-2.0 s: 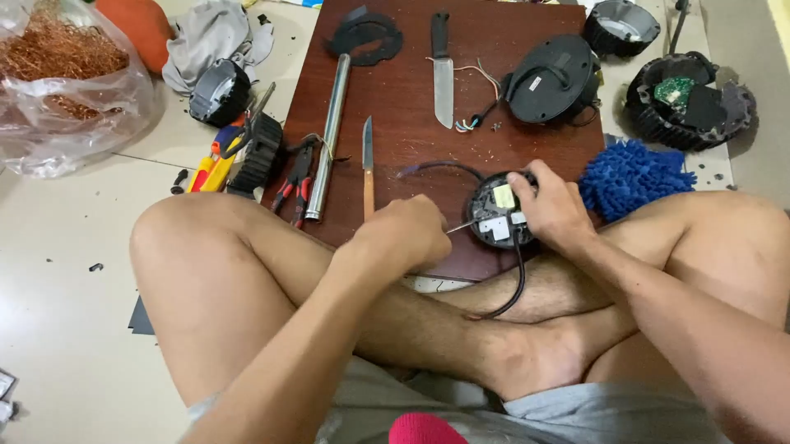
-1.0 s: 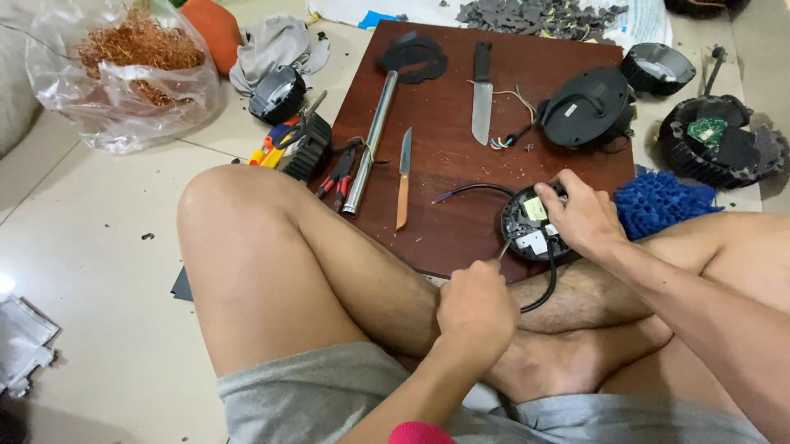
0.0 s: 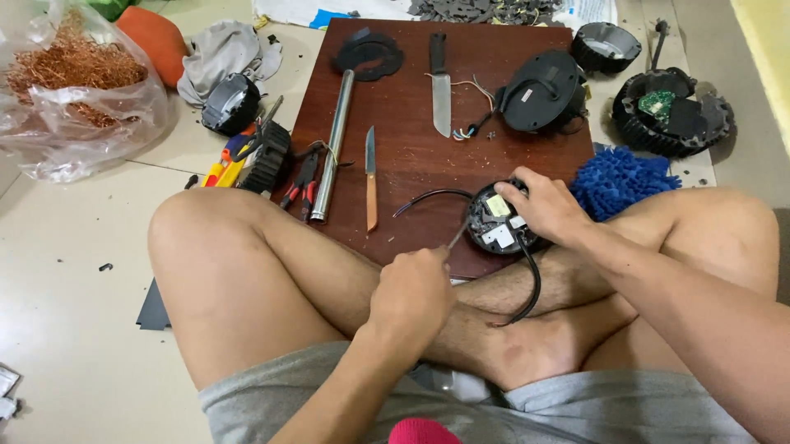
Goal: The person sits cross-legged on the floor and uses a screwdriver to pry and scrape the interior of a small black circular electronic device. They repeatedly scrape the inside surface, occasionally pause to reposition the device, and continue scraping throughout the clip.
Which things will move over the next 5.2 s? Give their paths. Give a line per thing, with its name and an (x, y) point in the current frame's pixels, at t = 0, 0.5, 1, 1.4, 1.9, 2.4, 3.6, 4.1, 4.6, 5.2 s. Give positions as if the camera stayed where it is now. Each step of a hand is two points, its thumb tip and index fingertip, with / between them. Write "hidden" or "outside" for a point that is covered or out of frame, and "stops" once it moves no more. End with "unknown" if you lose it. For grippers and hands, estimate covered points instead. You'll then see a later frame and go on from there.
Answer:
round black device with circuit board and cables: (501, 218) (499, 213) (510, 207) (505, 209) (519, 205) (510, 213) (493, 175) (423, 191) (416, 186) (412, 187)
blue-handled screwdriver: (452, 244) (450, 230) (449, 216) (469, 212) (456, 228) (459, 253) (411, 210) (400, 264) (399, 259) (396, 258)
black plastic motor casing with label: (542, 91) (542, 91) (542, 91) (542, 91) (542, 91) (542, 91) (542, 91) (528, 102) (673, 108) hidden
left hand: (439, 271)/(448, 266) (467, 243)/(472, 251) (433, 226)/(439, 230) (447, 226)/(445, 224) (443, 240)/(451, 239) (453, 276)/(459, 263) (430, 201)/(431, 221) (419, 199)/(412, 214) (407, 197)/(416, 209) (412, 186)/(404, 214)
right hand: (497, 187)/(505, 187) (488, 183)/(495, 184) (501, 176)/(507, 180) (498, 173)/(512, 180) (513, 172)/(526, 178) (495, 183)/(510, 190) (496, 179)/(524, 162) (528, 100)/(551, 120) (700, 119)/(665, 137) (448, 141)/(460, 139)

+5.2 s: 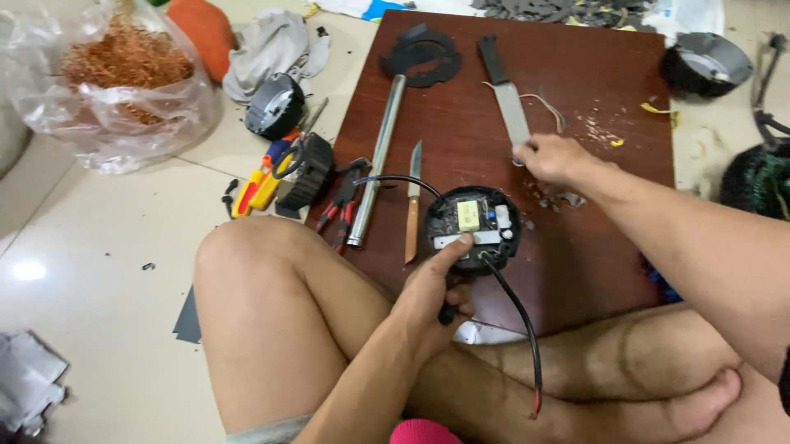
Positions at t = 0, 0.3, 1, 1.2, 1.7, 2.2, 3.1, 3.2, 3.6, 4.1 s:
round black device with circuit board and cables: (472, 229) (478, 225) (479, 227) (478, 226) (481, 225) (484, 227) (456, 220) (456, 219) (451, 219) (474, 226)
small wire offcut with coloured leads: (553, 127) (573, 103) hidden hidden hidden hidden hidden hidden hidden hidden
large black-handled knife: (506, 94) (506, 94) (506, 94) (516, 82) (557, 109) (768, 118) (570, 253) (573, 220) (576, 110) (570, 132)
left hand: (472, 231)/(459, 258) (479, 228)/(461, 253) (468, 239)/(476, 251) (466, 238)/(477, 251) (466, 237)/(474, 246) (473, 238)/(480, 248) (446, 233)/(461, 244) (447, 233)/(461, 243) (443, 235)/(455, 242) (474, 230)/(458, 248)
right hand: (512, 150)/(526, 144) (589, 129)/(594, 127) (655, 117)/(660, 109) (545, 133)/(554, 127) (599, 164)/(608, 156) outside (602, 276)/(598, 252) (611, 236)/(613, 223) (607, 153)/(621, 144) (587, 163)/(612, 145)

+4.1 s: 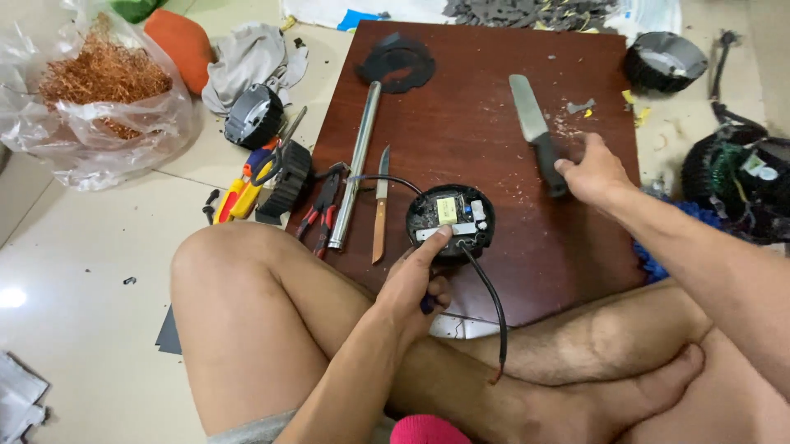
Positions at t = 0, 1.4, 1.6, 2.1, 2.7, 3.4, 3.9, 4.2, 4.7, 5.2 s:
round black device with circuit board and cables: (451, 223) (538, 266) (532, 262) (531, 263) (543, 266) (546, 264) (549, 264) (546, 268) (544, 275) (543, 266)
blue-handled screwdriver: (428, 302) (479, 310) (476, 304) (473, 306) (478, 316) (479, 311) (477, 307) (478, 302) (489, 299) (498, 297)
large black-handled knife: (538, 134) (547, 121) stops
left hand: (450, 226)/(436, 247) (468, 356)/(480, 331) (462, 351)/(473, 333) (463, 354)/(469, 325) (467, 370)/(484, 339) (471, 355)/(481, 327) (466, 359)/(478, 328) (470, 351)/(480, 332) (489, 328)/(489, 320) (494, 347)/(494, 340)
right hand: (556, 163)/(578, 146) (533, 273)/(560, 233) (523, 269)/(557, 233) (523, 269)/(555, 235) (532, 272)/(555, 225) (544, 266)/(573, 233) (540, 265)/(559, 225) (539, 267)/(556, 227) (529, 269)/(542, 229) (533, 238)/(541, 227)

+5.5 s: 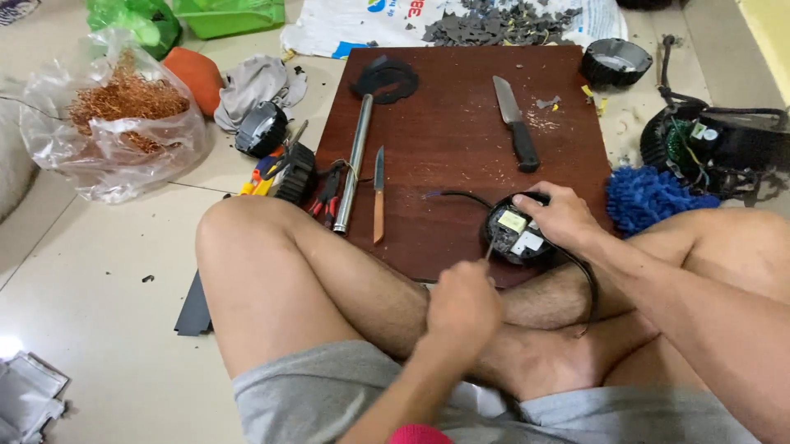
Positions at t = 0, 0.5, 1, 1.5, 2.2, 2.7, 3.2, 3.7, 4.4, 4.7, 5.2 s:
round black device with circuit board and cables: (520, 232) (529, 214) (526, 215) (519, 210) stops
blue-handled screwdriver: (486, 258) (445, 198) (441, 216) stops
large yellow and red screwdriver: (264, 185) (264, 185) (264, 185) (245, 205) (235, 184) (321, 90) (339, 151) (344, 157) (323, 193) stops
small yellow and red screwdriver: (249, 187) (249, 187) (249, 187) (228, 201) (277, 169) (318, 143) (330, 202) (338, 207) stops
orange and blue screwdriver: (265, 165) (265, 165) (265, 165) (253, 154) (233, 155) (317, 51) (322, 110) (334, 99) (301, 76) stops
black finned housing with cable stub: (294, 173) (294, 173) (294, 173) (294, 173) (294, 173) (294, 173) (294, 173) (294, 173) (272, 180) (252, 165) (264, 158)
left hand: (483, 293)/(478, 269) (429, 223)/(434, 210) (251, 175)/(246, 165) (261, 202)/(263, 172) (234, 212)/(233, 183) (321, 121)/(317, 90) (337, 169)/(326, 148) (347, 164)/(333, 163) (302, 185)/(264, 174) (286, 176)/(244, 171) (273, 136)/(269, 163)
right hand: (517, 198)/(526, 195) (551, 182)/(570, 188) (538, 186)/(565, 201) (523, 180)/(554, 196) (531, 185)/(546, 202) (533, 191)/(556, 203) (522, 188)/(545, 203) (521, 189)/(547, 204) stops

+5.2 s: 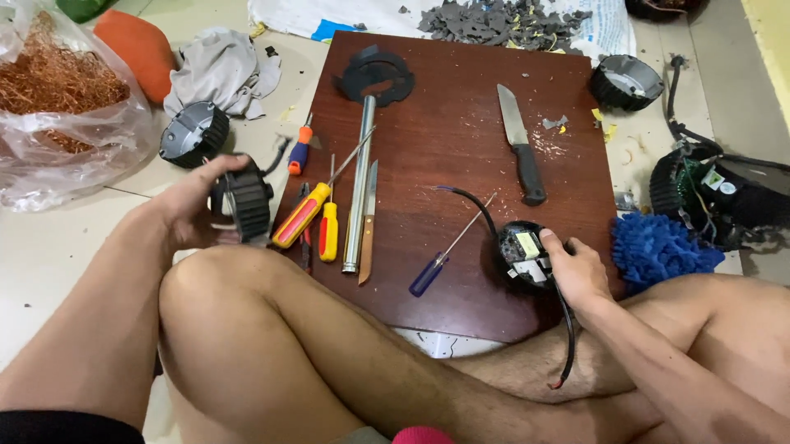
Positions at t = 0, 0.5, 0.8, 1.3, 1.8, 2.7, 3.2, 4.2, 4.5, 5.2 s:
round black device with circuit board and cables: (527, 254) (527, 255) (525, 253) (523, 254) (533, 258) (571, 260) (568, 252) (552, 260) stops
blue-handled screwdriver: (446, 254) (446, 254) (446, 254) (446, 254) (446, 254) (464, 241) (466, 233) (472, 219) stops
large black-handled knife: (521, 144) (521, 144) (521, 144) (521, 144) (521, 144) (521, 144) (523, 138) (371, 169) (442, 158) (456, 158)
black finned housing with cable stub: (241, 202) (212, 226) (229, 227) stops
black finned housing with empty silver interior: (194, 134) (194, 134) (203, 118) (250, 151) (256, 161) stops
left hand: (251, 156)/(242, 180) (250, 209)/(213, 214) (221, 150)/(198, 147) (275, 182)/(264, 176) (437, 264)/(413, 243) (443, 278)/(422, 256) (552, 196)/(540, 176) (373, 227)/(352, 221) (444, 214)/(435, 196) (433, 203)/(428, 191)
right hand: (541, 232)/(567, 243) (542, 232)/(567, 243) (547, 234)/(569, 244) (541, 232)/(564, 242) (536, 266)/(562, 248) (578, 263)/(587, 229) (570, 254)/(578, 221) (557, 264)/(577, 232) (563, 266)/(581, 236) (564, 267)/(581, 236)

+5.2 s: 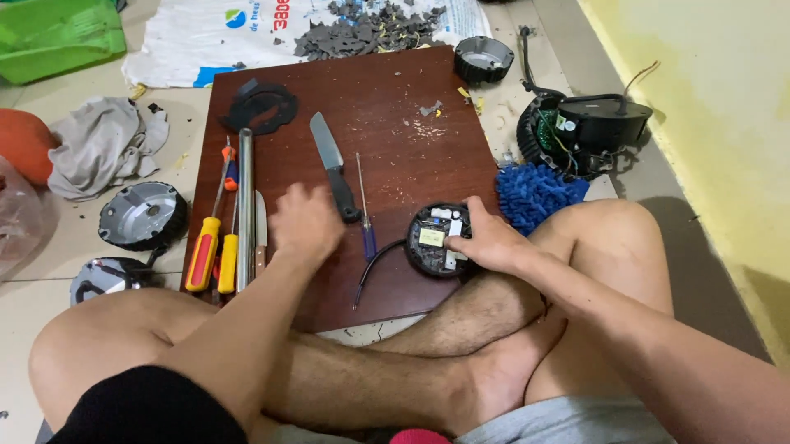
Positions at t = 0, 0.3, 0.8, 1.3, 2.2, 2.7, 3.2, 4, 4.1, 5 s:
blue-handled screwdriver: (365, 217) (365, 217) (363, 189) (367, 252) (395, 315) (396, 315) (396, 310) (395, 301) (404, 299) (394, 287)
large black-handled knife: (333, 166) (321, 167) (263, 182) stops
left hand: (321, 213)/(319, 203) (335, 216)/(324, 211) (373, 216)/(355, 207) (359, 266)/(361, 259) (378, 337)/(387, 328) (378, 333)/(393, 317) (415, 322)/(415, 317) (380, 323)/(384, 314) (382, 323)/(383, 314) (377, 308)/(378, 303)
right hand: (446, 240)/(461, 209) (447, 240)/(462, 210) (441, 238)/(451, 208) (439, 240)/(448, 204) (440, 248)/(450, 211) (441, 247)/(454, 213) (441, 248)/(455, 212) (448, 235)/(468, 198) (442, 239)/(458, 199) (433, 241)/(443, 201)

